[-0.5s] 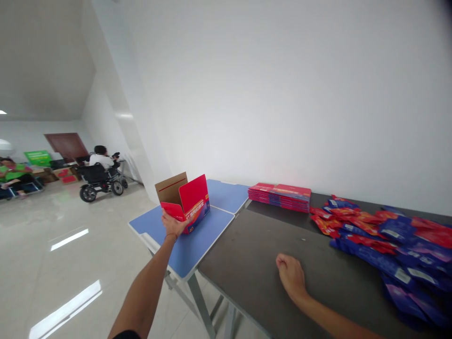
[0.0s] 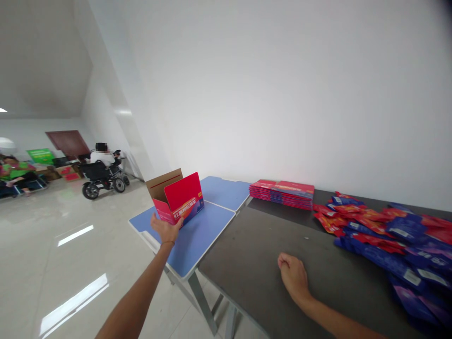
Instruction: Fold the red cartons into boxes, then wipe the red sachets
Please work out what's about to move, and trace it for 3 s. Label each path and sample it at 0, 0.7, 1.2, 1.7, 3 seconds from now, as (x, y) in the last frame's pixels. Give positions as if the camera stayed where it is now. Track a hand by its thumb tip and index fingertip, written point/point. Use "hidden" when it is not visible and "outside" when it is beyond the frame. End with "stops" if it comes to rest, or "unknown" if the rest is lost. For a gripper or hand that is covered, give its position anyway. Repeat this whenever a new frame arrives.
red cardboard carton: (282, 186) (282, 186) (280, 185) (284, 176) (295, 230)
left hand: (183, 220)/(160, 213) (245, 272)/(247, 280) (245, 276)/(248, 282) (245, 274)/(248, 281) (236, 220)/(241, 224)
right hand: (284, 265)/(281, 272) (291, 198)/(289, 187) (295, 196)/(292, 192) (305, 189)/(298, 184) (339, 223)/(331, 224)

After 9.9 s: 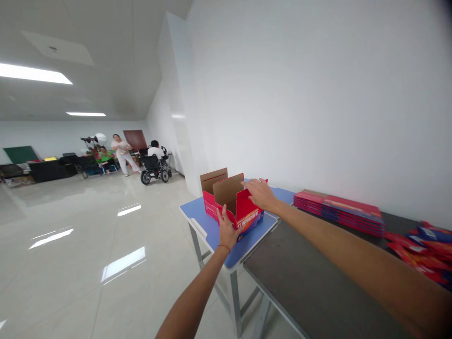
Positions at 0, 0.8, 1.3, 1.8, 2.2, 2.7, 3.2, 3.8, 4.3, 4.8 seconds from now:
red cardboard carton: (338, 202) (338, 202) (338, 202) (338, 202) (338, 202) (338, 202) (338, 202) (338, 202) (343, 196) (350, 189)
left hand: (242, 227)/(225, 206) (239, 216)/(221, 197) (246, 218)/(232, 206) (284, 271)/(285, 277) (286, 275)/(286, 279) (285, 273)/(285, 281) (287, 278)/(287, 283) (281, 275)/(284, 286) (278, 275)/(282, 286) (278, 271)/(281, 282)
right hand: (251, 194)/(244, 185) (319, 279)/(321, 282) (321, 278)/(320, 281) (324, 277)/(324, 280) (324, 278)/(325, 281) (322, 277)/(323, 281) (321, 279)/(324, 285) (346, 211)/(341, 199) unknown

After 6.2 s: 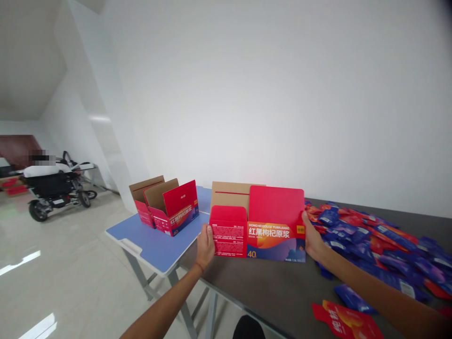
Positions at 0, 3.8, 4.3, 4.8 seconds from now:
red cardboard carton: (257, 224) (275, 284) (275, 281) (276, 278)
left hand: (209, 226)/(212, 234) (224, 237)/(226, 251) unknown
right hand: (302, 212)/(289, 216) (257, 281)/(262, 285) unknown

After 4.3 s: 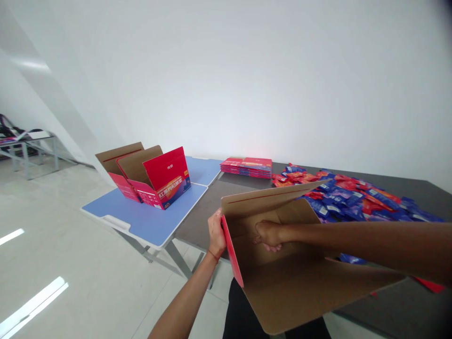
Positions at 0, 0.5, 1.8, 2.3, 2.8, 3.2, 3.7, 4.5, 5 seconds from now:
red cardboard carton: (286, 253) (286, 251) hidden hidden (256, 226) (233, 208) (200, 196) (191, 180) (188, 179)

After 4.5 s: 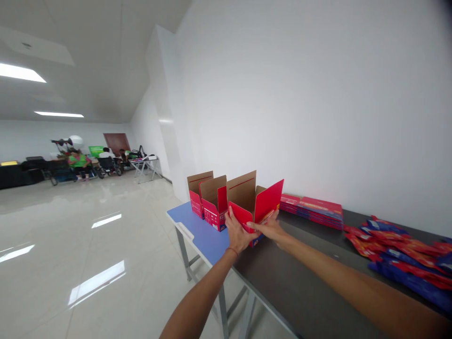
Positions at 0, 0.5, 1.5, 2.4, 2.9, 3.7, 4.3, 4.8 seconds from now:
red cardboard carton: (254, 209) (250, 208) (233, 201) stops
left hand: (258, 232)/(230, 208) (255, 232)/(231, 208) (235, 220)/(219, 212) (237, 230)/(233, 220) (262, 265)/(262, 270) (260, 264)/(261, 273) stops
right hand: (248, 222)/(279, 210) (244, 219)/(271, 201) (232, 213)/(246, 201) (275, 229)/(269, 230) (314, 266)/(312, 273) (312, 261)/(310, 267) (317, 217)/(313, 209) (329, 207)/(322, 203)

